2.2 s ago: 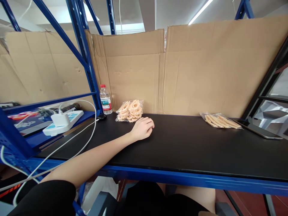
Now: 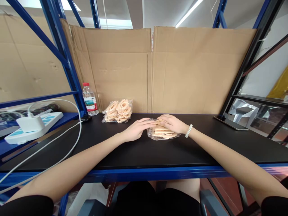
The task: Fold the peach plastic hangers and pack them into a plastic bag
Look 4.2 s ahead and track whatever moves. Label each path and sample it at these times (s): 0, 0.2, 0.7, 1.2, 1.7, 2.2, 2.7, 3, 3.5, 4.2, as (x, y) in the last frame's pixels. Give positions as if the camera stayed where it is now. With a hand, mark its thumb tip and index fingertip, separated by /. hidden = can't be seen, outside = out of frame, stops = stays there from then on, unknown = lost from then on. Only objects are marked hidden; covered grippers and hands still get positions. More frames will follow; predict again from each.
clear plastic bag of folded peach hangers: (163, 130) (160, 131) (159, 131) (156, 130) (161, 130) stops
left hand: (141, 128)/(155, 126) (141, 129)/(154, 126) (143, 125)/(145, 126) (135, 124)/(138, 128) (150, 130)/(151, 130) (147, 134)/(150, 136) (150, 133)/(151, 134) (150, 135)/(152, 133) (153, 133)/(151, 134) (149, 130)/(148, 132)
right hand: (161, 123)/(156, 121) (157, 129)/(152, 124) (156, 131)/(151, 127) (156, 131)/(151, 126) (161, 123)/(156, 120) (172, 120)/(170, 120) (173, 124)/(172, 125) stops

